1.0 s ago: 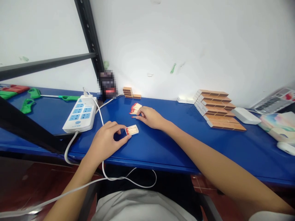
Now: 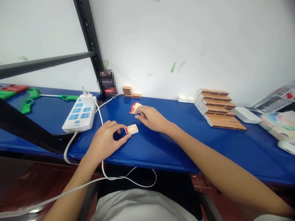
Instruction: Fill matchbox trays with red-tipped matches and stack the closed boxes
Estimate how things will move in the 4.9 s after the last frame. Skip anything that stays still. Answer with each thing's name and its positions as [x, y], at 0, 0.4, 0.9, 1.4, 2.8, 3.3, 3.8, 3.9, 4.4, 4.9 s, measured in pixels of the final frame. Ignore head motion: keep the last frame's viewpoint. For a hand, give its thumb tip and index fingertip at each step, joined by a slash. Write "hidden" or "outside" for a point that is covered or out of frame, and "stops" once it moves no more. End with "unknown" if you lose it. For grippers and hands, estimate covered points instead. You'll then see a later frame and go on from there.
red-tipped match: hidden hidden [132, 115] [129, 118] [130, 130] hidden hidden hidden hidden hidden
red-tipped match: hidden hidden hidden hidden hidden [133, 113] [130, 119] [130, 123] [132, 135] hidden
right hand: [136, 117]/[135, 117] [137, 117]/[134, 115] [136, 116]/[136, 117] [134, 116]/[136, 118] [134, 129]/[137, 129] [135, 115]/[134, 115] [132, 118]/[135, 119] [132, 121]/[135, 123] [133, 132]/[136, 132] [134, 133]/[134, 133]

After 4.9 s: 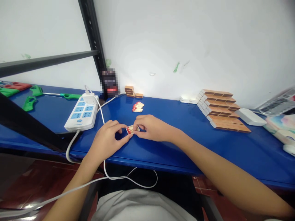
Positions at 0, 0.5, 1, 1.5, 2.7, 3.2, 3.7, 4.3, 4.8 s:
red-tipped match: hidden hidden [137, 115] [136, 121] [136, 120] [134, 126] hidden hidden hidden
red-tipped match: hidden hidden hidden hidden hidden hidden hidden [134, 118] [134, 127]
right hand: [136, 132]/[136, 133] [140, 115]/[139, 115] [142, 114]/[142, 115] [140, 121]/[140, 121] [138, 120]/[141, 122] [138, 124]/[141, 124] [138, 116]/[138, 116] [137, 117]/[139, 118] [137, 125]/[139, 127]

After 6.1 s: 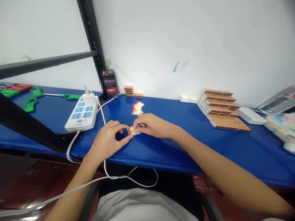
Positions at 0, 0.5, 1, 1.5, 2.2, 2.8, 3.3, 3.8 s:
white matchbox tray filled with matches: [133, 130] [134, 131] [134, 131] [134, 130] [131, 124] [131, 124] [131, 124] hidden
orange matchbox sleeve: [139, 95] [139, 95] [139, 95] [140, 93] [145, 118] [143, 119] [138, 121] [135, 129]
left hand: [131, 135]/[129, 131] [132, 136]/[130, 131] [131, 135]/[130, 130] [131, 134]/[130, 128] [130, 131]/[128, 125] stops
right hand: [136, 130]/[137, 133] [134, 131]/[136, 131] [145, 99]/[148, 103] [141, 91]/[145, 93] [143, 115]/[150, 121] [143, 116]/[147, 122] [143, 116]/[142, 115] [135, 128]/[131, 125]

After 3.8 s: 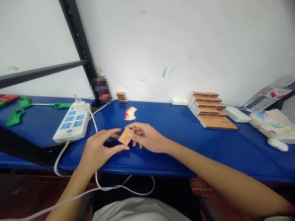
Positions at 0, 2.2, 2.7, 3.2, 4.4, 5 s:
left hand: [128, 146]/[121, 130] [123, 138]/[121, 136] [123, 138]/[122, 136] stops
right hand: [126, 136]/[123, 133] [221, 108]/[227, 113] [239, 95]/[237, 97] [169, 100]/[169, 101] [178, 103]/[177, 102] [176, 103]/[176, 102]

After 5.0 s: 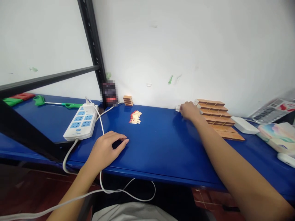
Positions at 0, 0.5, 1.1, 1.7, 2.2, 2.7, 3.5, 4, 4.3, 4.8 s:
white matchbox tray: hidden [171, 111] [149, 124] [131, 142] [131, 142] [132, 130] [151, 136] stops
pile of red-tipped matches: [136, 117] [136, 117] [136, 117] [136, 117] [136, 117] [136, 117] [136, 113] [136, 114] [141, 114] [151, 114]
small bunch of red-tipped matches: hidden hidden hidden [133, 123] [133, 124] [134, 122] [149, 124] stops
left hand: [127, 140]/[127, 140] [127, 140]/[127, 140] [129, 142]/[128, 134] [131, 147]/[130, 140] [131, 147]/[130, 139] [132, 135]/[130, 130] [138, 120]/[139, 107] [138, 118]/[141, 111] [144, 117]/[145, 111] [151, 115]/[149, 109]
right hand: [180, 109]/[181, 108] [175, 112]/[174, 114] [153, 129]/[154, 129] [134, 124]/[135, 124] [135, 124]/[135, 124] [137, 123]/[138, 123] [153, 126]/[152, 121] [154, 123]/[154, 121] [155, 122]/[154, 122] [157, 119]/[157, 120]

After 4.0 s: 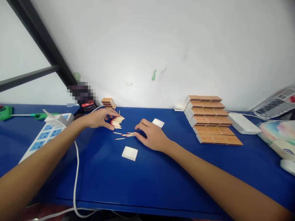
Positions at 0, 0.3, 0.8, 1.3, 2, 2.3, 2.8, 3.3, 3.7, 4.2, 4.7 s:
white matchbox tray: [130, 153] [130, 153] [130, 153] [130, 153] [130, 153] [130, 153] [133, 152] [135, 143] [121, 135] [107, 141] [106, 143]
pile of red-tipped matches: [117, 122] [123, 121] [133, 121] stops
red-tipped match: [119, 112] [121, 113] [123, 114] [124, 115] [135, 116] hidden hidden hidden hidden hidden hidden
small bunch of red-tipped matches: [130, 134] [129, 135] [130, 135] [130, 135] [130, 135] [130, 135] [135, 134] [135, 142] hidden hidden hidden
red-tipped match: hidden hidden hidden hidden hidden hidden hidden [132, 136] [132, 136] [120, 140] hidden
red-tipped match: hidden hidden hidden hidden hidden hidden hidden [132, 133] [132, 133] [132, 133] [114, 135]
left hand: [117, 129]/[123, 118] [124, 127]/[128, 118] [131, 125]/[132, 115] [124, 116]/[121, 115] [137, 114]/[134, 115] [129, 129]/[122, 125] [128, 158]/[125, 150] [130, 148]/[128, 141] [117, 140]/[115, 134] [102, 145]/[101, 139] [103, 148]/[101, 142]
right hand: [136, 133]/[136, 131] [136, 132]/[136, 131] [140, 128]/[140, 129] [143, 126]/[142, 129] [143, 126]/[142, 129] [139, 131]/[139, 131] [141, 132]/[142, 134] [142, 139]/[142, 141] [136, 135]/[136, 136] [121, 138]/[124, 139] [117, 134]/[120, 133]

